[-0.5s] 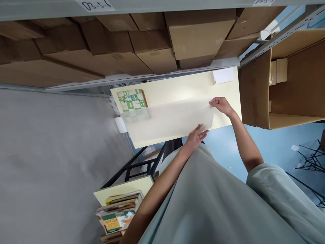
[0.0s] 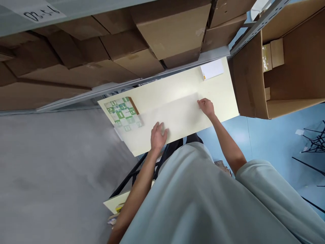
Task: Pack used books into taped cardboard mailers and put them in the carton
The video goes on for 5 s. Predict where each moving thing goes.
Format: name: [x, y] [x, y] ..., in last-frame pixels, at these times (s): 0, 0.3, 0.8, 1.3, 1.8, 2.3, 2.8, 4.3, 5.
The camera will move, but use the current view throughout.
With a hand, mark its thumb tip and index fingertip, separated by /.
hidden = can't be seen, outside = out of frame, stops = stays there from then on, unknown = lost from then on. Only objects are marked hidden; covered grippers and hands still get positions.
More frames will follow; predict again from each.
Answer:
white foam wrap sheet: [165, 121] [164, 118] [178, 117] [177, 118] [174, 117] [174, 117] [174, 117] [188, 111] [187, 112]
green and white checkered book: [124, 115] [124, 115] [124, 115] [124, 115] [121, 113] [120, 111] [131, 97] [207, 103] [206, 104]
left hand: [167, 129]/[165, 123] [167, 127]/[165, 120] [176, 123]/[164, 112] [175, 126]/[168, 119] [122, 124]/[117, 122] [116, 118]/[112, 123] [124, 100]/[118, 98] [206, 101]/[201, 102] [205, 102]/[200, 103]
right hand: [198, 101]/[199, 104] [198, 102]/[198, 106] [223, 97]/[223, 101] [187, 108]/[188, 101] [134, 123]/[130, 116] [133, 122]/[131, 115] [177, 124]/[179, 114] [219, 106]/[219, 105] [220, 106]/[219, 105]

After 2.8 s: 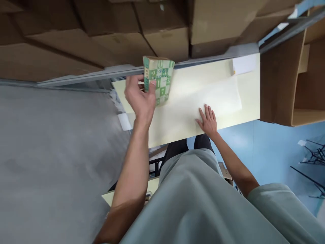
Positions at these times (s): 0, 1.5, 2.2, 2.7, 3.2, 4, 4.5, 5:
white foam wrap sheet: [193, 108] [210, 106] [210, 108] [214, 105] [223, 105] [213, 109] [207, 109] [206, 109]
green and white checkered book: [158, 81] [235, 100] [235, 101] [230, 102] [235, 103] [214, 108] [208, 108] [207, 109]
left hand: [153, 83]/[147, 80] [232, 98]/[224, 99] [229, 99]/[223, 100] [223, 110]/[220, 108] [223, 111]/[221, 109] [198, 114]/[199, 113] [194, 113]/[192, 108] [194, 109]/[192, 104]
right hand: [195, 120]/[199, 109] [241, 106]/[240, 105] [241, 107]/[239, 106] [240, 106]/[238, 108] [244, 104]/[242, 107] [216, 119]/[212, 116] [215, 110]/[215, 106] [214, 110]/[214, 107]

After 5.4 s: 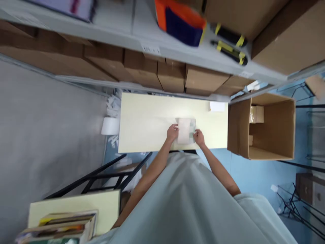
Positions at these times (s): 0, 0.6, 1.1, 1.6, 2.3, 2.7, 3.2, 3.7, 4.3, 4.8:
white foam wrap sheet: [185, 131] [180, 132] [181, 143] [181, 143] [185, 133] [187, 131] [184, 131] [181, 130] [181, 131] [182, 132]
green and white checkered book: [186, 131] [181, 132] [181, 142] [181, 142] [186, 132] stops
yellow and black utility knife: [230, 52] [230, 52] [228, 51] [228, 54] [193, 125] [193, 130] [186, 131] [180, 125] [178, 124] [177, 130]
left hand: [177, 129]/[178, 126] [171, 126]/[175, 121] [203, 88]/[209, 81] [189, 103]/[193, 99] [178, 133]/[177, 132] [179, 135]/[178, 132] [178, 135]/[178, 134] [174, 123]/[173, 127] [175, 118]/[173, 123] [175, 118]/[172, 123]
right hand: [194, 134]/[194, 132] [191, 132]/[190, 129] [224, 53]/[222, 47] [225, 58]/[225, 48] [193, 126]/[193, 124] [193, 133]/[193, 129] [184, 133]/[187, 131] [177, 127]/[180, 124] [175, 125]/[178, 121] [177, 135]/[177, 129]

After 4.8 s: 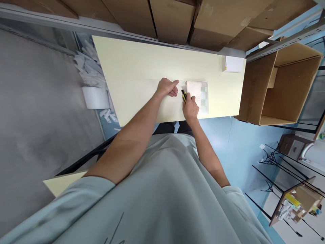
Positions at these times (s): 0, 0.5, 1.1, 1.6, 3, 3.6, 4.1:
white foam wrap sheet: [194, 98] [196, 98] [198, 101] [210, 108] [208, 90] [199, 95] [199, 96]
yellow and black utility knife: [184, 97] [185, 111] [186, 121] [204, 112] outside stops
left hand: [180, 81]/[177, 88] [180, 81]/[177, 87] [182, 85]/[179, 91] [196, 110]/[192, 110] [192, 88]/[190, 83] [189, 99]/[185, 98] [184, 99]/[185, 99]
right hand: [186, 101]/[185, 95] [187, 115]/[185, 110] [189, 127]/[185, 121] [203, 116]/[205, 110] [248, 34]/[242, 34] [203, 97]/[203, 96] [198, 94]/[201, 97]

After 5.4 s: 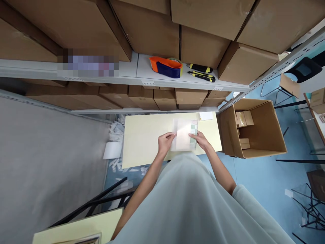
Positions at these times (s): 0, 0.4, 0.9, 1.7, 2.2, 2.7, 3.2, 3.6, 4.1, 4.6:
white foam wrap sheet: [185, 135] [177, 135] [177, 135] [182, 136] [182, 143] [170, 142] [132, 147] [132, 132] [134, 127] [135, 129]
green and white checkered book: [186, 135] [177, 135] [177, 135] [181, 136] [179, 143] [168, 143] [132, 147] [133, 132] [135, 128] [136, 129]
left hand: [176, 133]/[176, 134] [177, 133]/[176, 134] [181, 138]/[182, 138] [177, 137]/[179, 138] [175, 146]/[175, 147] [163, 145]/[166, 146] [124, 149]/[133, 149] [125, 133]/[126, 136] [126, 131]/[126, 131] [96, 173]/[96, 168]
right hand: [189, 135]/[189, 132] [181, 135]/[183, 131] [176, 144]/[177, 135] [195, 131]/[191, 130] [195, 131]/[183, 133] [176, 130]/[170, 125] [134, 133]/[139, 128] [141, 123]/[144, 122] [145, 120]/[148, 118] [134, 139]/[132, 135]

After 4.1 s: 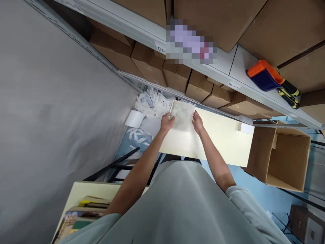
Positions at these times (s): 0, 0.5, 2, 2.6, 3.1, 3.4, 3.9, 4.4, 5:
brown cardboard mailer with white label: hidden hidden outside outside outside [191, 208] [223, 153] [221, 152] [225, 152]
left hand: [176, 118]/[174, 116] [165, 161]/[161, 153] outside outside outside outside/[164, 214] [208, 151]/[202, 143] [212, 152]/[213, 139] [210, 159]/[207, 158]
right hand: [196, 113]/[195, 110] [205, 140]/[196, 131] outside outside outside/[164, 228] [225, 183]/[223, 167] [244, 162]/[242, 159] [235, 161]/[234, 154] [241, 150]/[238, 153]

